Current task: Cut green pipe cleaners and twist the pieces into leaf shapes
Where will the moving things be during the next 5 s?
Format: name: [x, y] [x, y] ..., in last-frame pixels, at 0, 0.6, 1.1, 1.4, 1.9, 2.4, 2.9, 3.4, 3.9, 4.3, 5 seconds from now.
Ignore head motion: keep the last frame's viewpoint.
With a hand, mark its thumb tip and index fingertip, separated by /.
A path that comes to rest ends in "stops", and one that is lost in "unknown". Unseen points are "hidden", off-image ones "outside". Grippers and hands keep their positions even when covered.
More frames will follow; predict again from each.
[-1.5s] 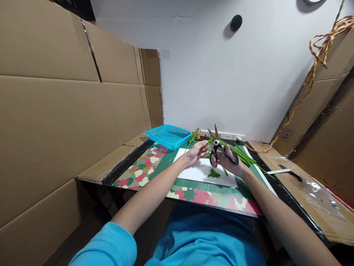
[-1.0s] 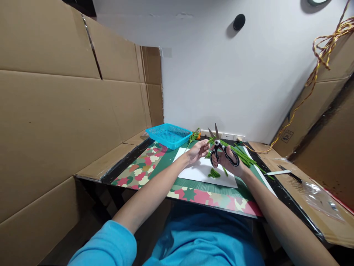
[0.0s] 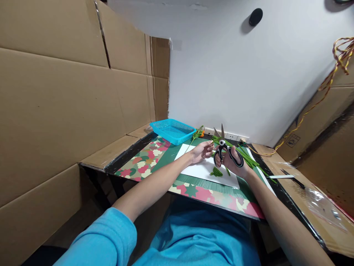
green pipe cleaner: [215, 141] [215, 141] [215, 140] [214, 140] [214, 139] [214, 140] [215, 141] [215, 141] [212, 139] [210, 138] [207, 132]
left hand: [214, 141]/[211, 147] [214, 143]/[210, 146] [214, 142]/[209, 146] [214, 141]/[208, 144] [213, 139]/[208, 143] [214, 139]/[208, 142] [215, 140]/[209, 144] [214, 140]/[208, 143] [211, 139]/[206, 142] [210, 137]/[206, 142] [205, 137]/[203, 139]
right hand: [232, 146]/[217, 150] [231, 147]/[217, 152] [228, 150]/[218, 153] [220, 159]/[217, 154] [228, 154]/[219, 154] [228, 154]/[220, 154] [229, 152]/[220, 155] [228, 155]/[220, 155] [227, 148]/[223, 146] [224, 148]/[226, 146] [226, 150]/[228, 143]

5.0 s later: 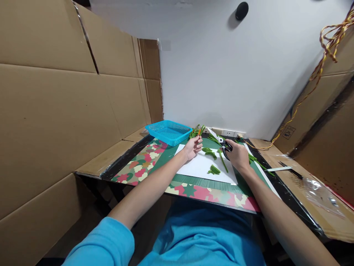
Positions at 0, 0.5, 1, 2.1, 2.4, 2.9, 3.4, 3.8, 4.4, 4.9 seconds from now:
right hand: [223, 147]/[224, 140] [222, 147]/[225, 140] [222, 147]/[224, 140] [220, 152]/[222, 153] [220, 152]/[220, 151] [222, 149]/[223, 145] [220, 152]/[220, 151] [219, 152]/[220, 151] [219, 152]/[219, 148] [219, 150]/[223, 144]

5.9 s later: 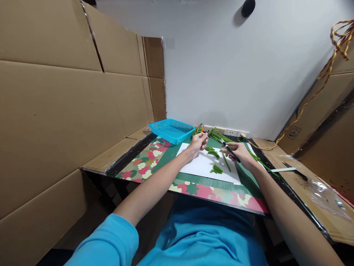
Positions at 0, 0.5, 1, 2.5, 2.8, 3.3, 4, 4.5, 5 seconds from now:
right hand: [222, 151]/[221, 147] [223, 149]/[222, 148] [222, 149]/[222, 146] [223, 148]/[225, 145] [225, 149]/[227, 142] [221, 150]/[225, 145] [221, 150]/[225, 145] [223, 150]/[226, 145] [221, 151]/[223, 148]

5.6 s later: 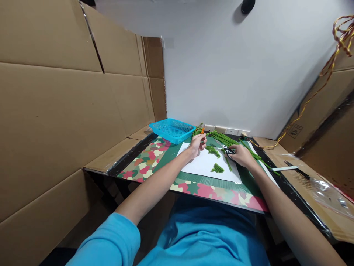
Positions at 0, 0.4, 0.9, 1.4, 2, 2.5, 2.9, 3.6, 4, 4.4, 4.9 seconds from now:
green pipe cleaner: [209, 134] [208, 133] [214, 149] [218, 150] [214, 151] [209, 154] [209, 161] stops
left hand: [207, 133]/[203, 138] [206, 134]/[203, 139] [218, 144]/[213, 148] [217, 149]/[214, 153] [217, 142]/[214, 146] [210, 145]/[206, 147] [208, 144]/[205, 146] [216, 146]/[214, 150] [215, 145]/[211, 151] stops
right hand: [227, 154]/[228, 149] [230, 154]/[226, 148] [230, 155]/[225, 150] [228, 151]/[225, 149] [226, 147]/[224, 149] [229, 147]/[225, 147] [225, 148]/[220, 149] [226, 145]/[221, 145] [225, 147]/[222, 146] stops

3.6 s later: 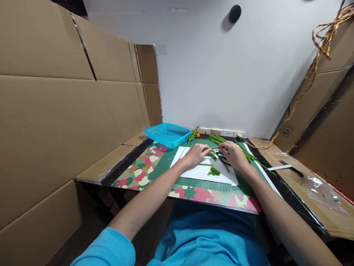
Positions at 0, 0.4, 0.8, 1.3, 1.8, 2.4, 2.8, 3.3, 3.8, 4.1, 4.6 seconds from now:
left hand: [212, 150]/[211, 153] [211, 149]/[208, 154] [210, 148]/[206, 154] [210, 148]/[206, 153] [210, 144]/[209, 147] [212, 145]/[209, 147] [212, 144]/[209, 146] [212, 144]/[210, 145] [212, 144]/[210, 145] stops

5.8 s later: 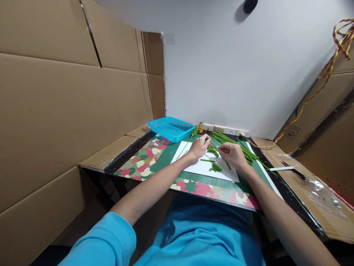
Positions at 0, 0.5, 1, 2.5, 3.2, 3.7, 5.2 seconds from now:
left hand: [211, 139]/[211, 142] [211, 140]/[210, 143] [208, 138]/[207, 143] [213, 135]/[211, 141] [218, 142]/[216, 146] [218, 142]/[215, 148] [220, 150]/[218, 156]
right hand: [219, 149]/[218, 152] [219, 149]/[219, 152] [217, 150]/[216, 152] [219, 146]/[221, 150] [222, 142]/[222, 146] [222, 142]/[222, 146] [220, 145]/[222, 145]

